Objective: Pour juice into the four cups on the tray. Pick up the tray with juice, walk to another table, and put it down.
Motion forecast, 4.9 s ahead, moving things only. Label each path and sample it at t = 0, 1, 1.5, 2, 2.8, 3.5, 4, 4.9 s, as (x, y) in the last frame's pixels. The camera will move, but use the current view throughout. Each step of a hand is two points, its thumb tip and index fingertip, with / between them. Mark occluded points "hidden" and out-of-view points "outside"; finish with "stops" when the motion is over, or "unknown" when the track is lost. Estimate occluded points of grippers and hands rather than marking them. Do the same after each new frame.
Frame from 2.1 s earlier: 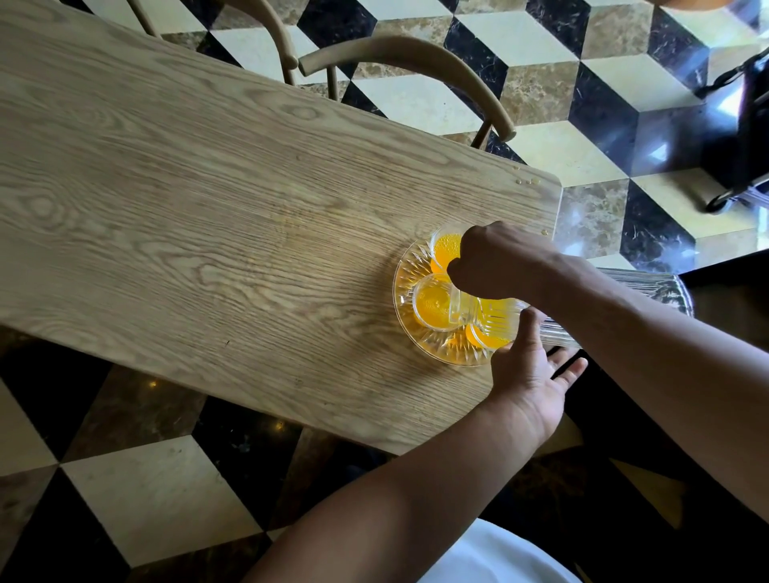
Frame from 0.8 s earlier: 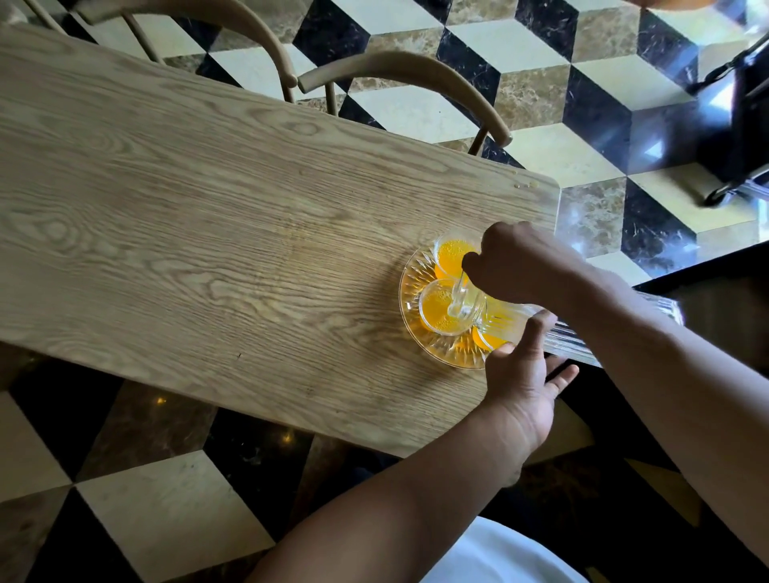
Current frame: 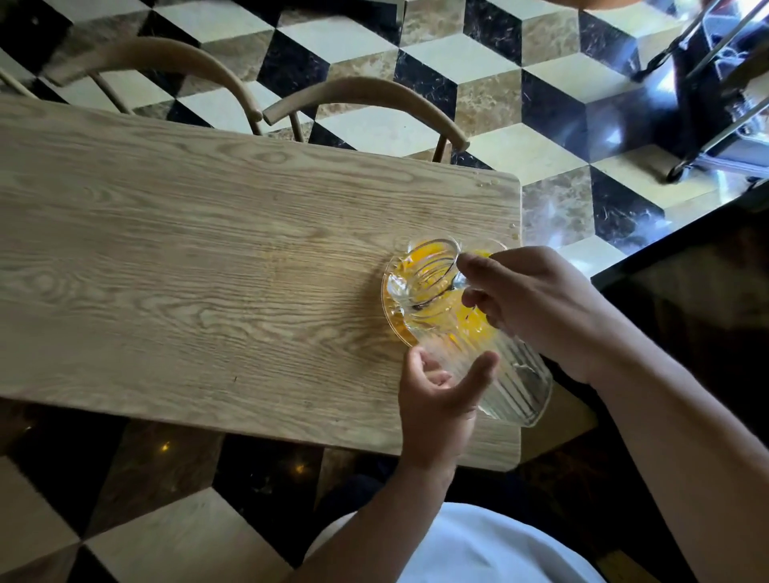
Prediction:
clear glass pitcher: (471, 337) (316, 244) (319, 226) (316, 233) (313, 228) (310, 234) stops
left hand: (499, 359)/(447, 361) (320, 304)/(311, 254) (311, 272)/(314, 221) (307, 280)/(308, 227) (309, 271)/(314, 220) (253, 244)/(250, 202) (345, 281)/(343, 245) (377, 326)/(376, 308)
right hand: (453, 250)/(462, 310) (299, 235)/(299, 260) (303, 257)/(299, 251) (301, 265)/(296, 257) (291, 254)/(285, 257) (333, 255)/(347, 239) (495, 282)/(499, 261) (527, 337)/(528, 316)

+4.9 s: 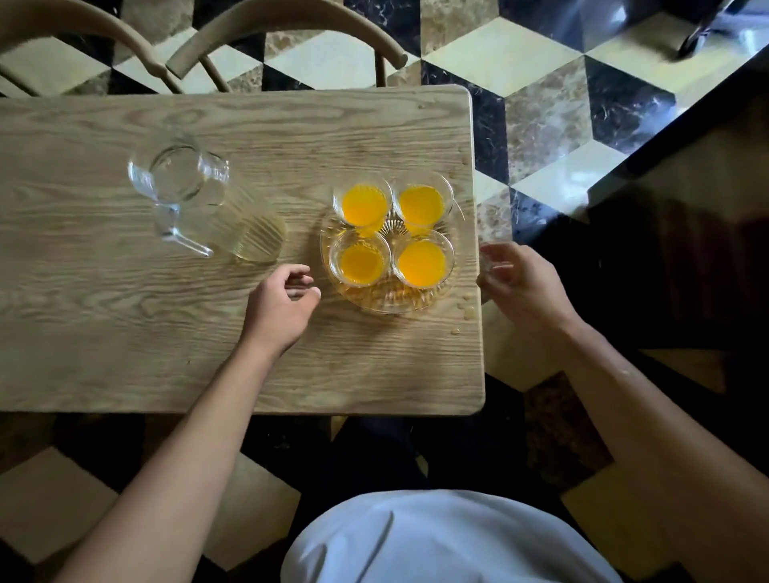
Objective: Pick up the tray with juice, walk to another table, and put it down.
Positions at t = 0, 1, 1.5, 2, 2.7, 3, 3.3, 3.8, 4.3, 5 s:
round glass tray with four cups of juice: (389, 243) (389, 243) (394, 238) (393, 240) (391, 241) (392, 244) (393, 248) (390, 284) (355, 352) (238, 492)
left hand: (315, 291)/(312, 271) (326, 248)/(317, 234) (332, 247)/(324, 240) (328, 247)/(327, 244) (327, 248)/(327, 246) (324, 252)/(328, 250) (322, 259)/(328, 257) (312, 301)/(317, 298) (296, 390)/(293, 386) (208, 552)/(213, 545)
right hand: (476, 277)/(478, 253) (462, 243)/(468, 241) (462, 247)/(463, 249) (466, 250)/(462, 257) (468, 251)/(467, 253) (465, 252)/(468, 255) (470, 258)/(467, 263) (467, 271)/(464, 278) (424, 299)/(424, 307) (291, 392)/(296, 395)

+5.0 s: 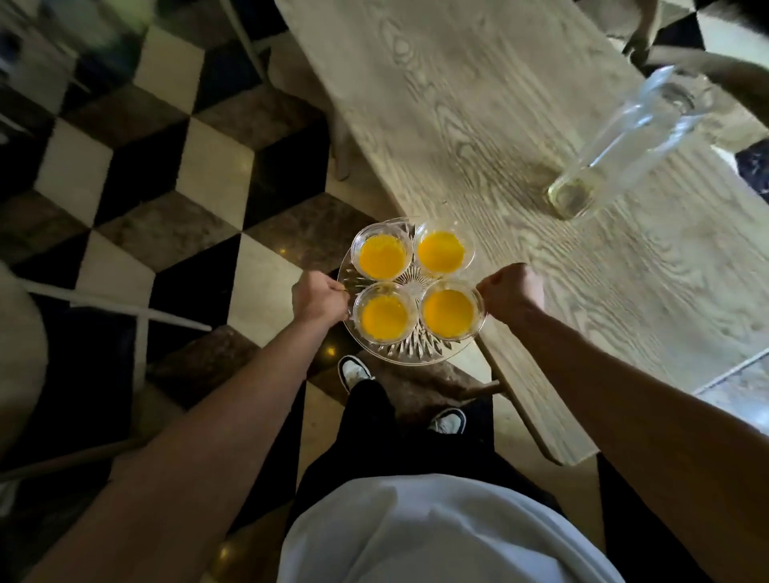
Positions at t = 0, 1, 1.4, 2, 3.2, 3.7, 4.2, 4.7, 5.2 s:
round glass tray with four cups of juice: (413, 290) (253, 216) (219, 170) (176, 99) outside outside outside outside outside
left hand: (333, 295)/(339, 295) (187, 245)/(191, 239) (162, 199)/(161, 192) (121, 130)/(124, 126) (37, 12)/(42, 12) outside outside outside outside
right hand: (484, 290)/(481, 295) (305, 189)/(304, 192) (266, 137)/(269, 140) (222, 64)/(220, 72) outside outside outside outside outside

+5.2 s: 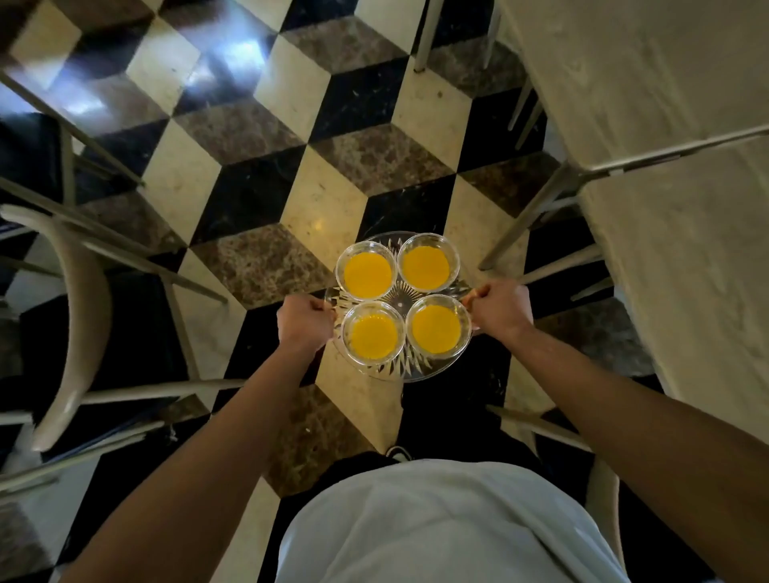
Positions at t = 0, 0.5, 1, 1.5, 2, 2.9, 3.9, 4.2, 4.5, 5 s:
round glass tray with four cups of juice: (400, 305) (395, 200) (386, 131) (386, 61) (418, 5) outside outside outside outside outside
left hand: (327, 312)/(332, 317) (334, 215)/(335, 217) (323, 129)/(326, 131) (328, 57)/(334, 58) (363, 2)/outside outside outside outside outside outside
right hand: (472, 294)/(470, 300) (462, 190)/(462, 195) (447, 127)/(445, 129) (444, 72)/(435, 66) (480, 12)/(468, 12) outside outside outside outside outside

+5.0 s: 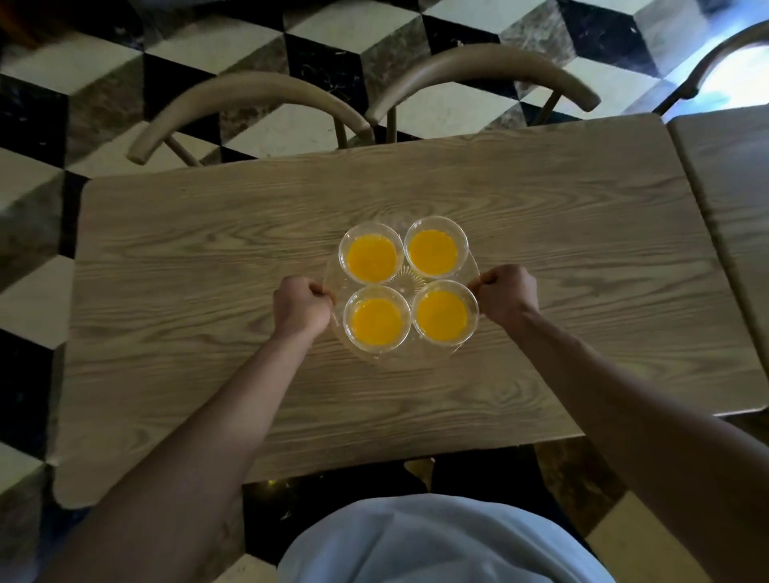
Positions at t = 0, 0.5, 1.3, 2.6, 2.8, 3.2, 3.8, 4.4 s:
round glass tray with four cups of juice: (404, 288) (393, 290) stops
left hand: (320, 306)/(333, 303) (313, 310)/(327, 302) (314, 307)/(322, 302) (318, 309)/(325, 300) (317, 308)/(325, 299) (321, 305)/(325, 296) (324, 299)/(320, 302) (313, 299)/(303, 297)
right hand: (480, 293)/(469, 293) (467, 287)/(457, 289) (455, 287)/(449, 289) (462, 296)/(448, 293) (462, 297)/(448, 293) (455, 293)/(448, 292) (449, 289)/(451, 300) (464, 281)/(463, 286)

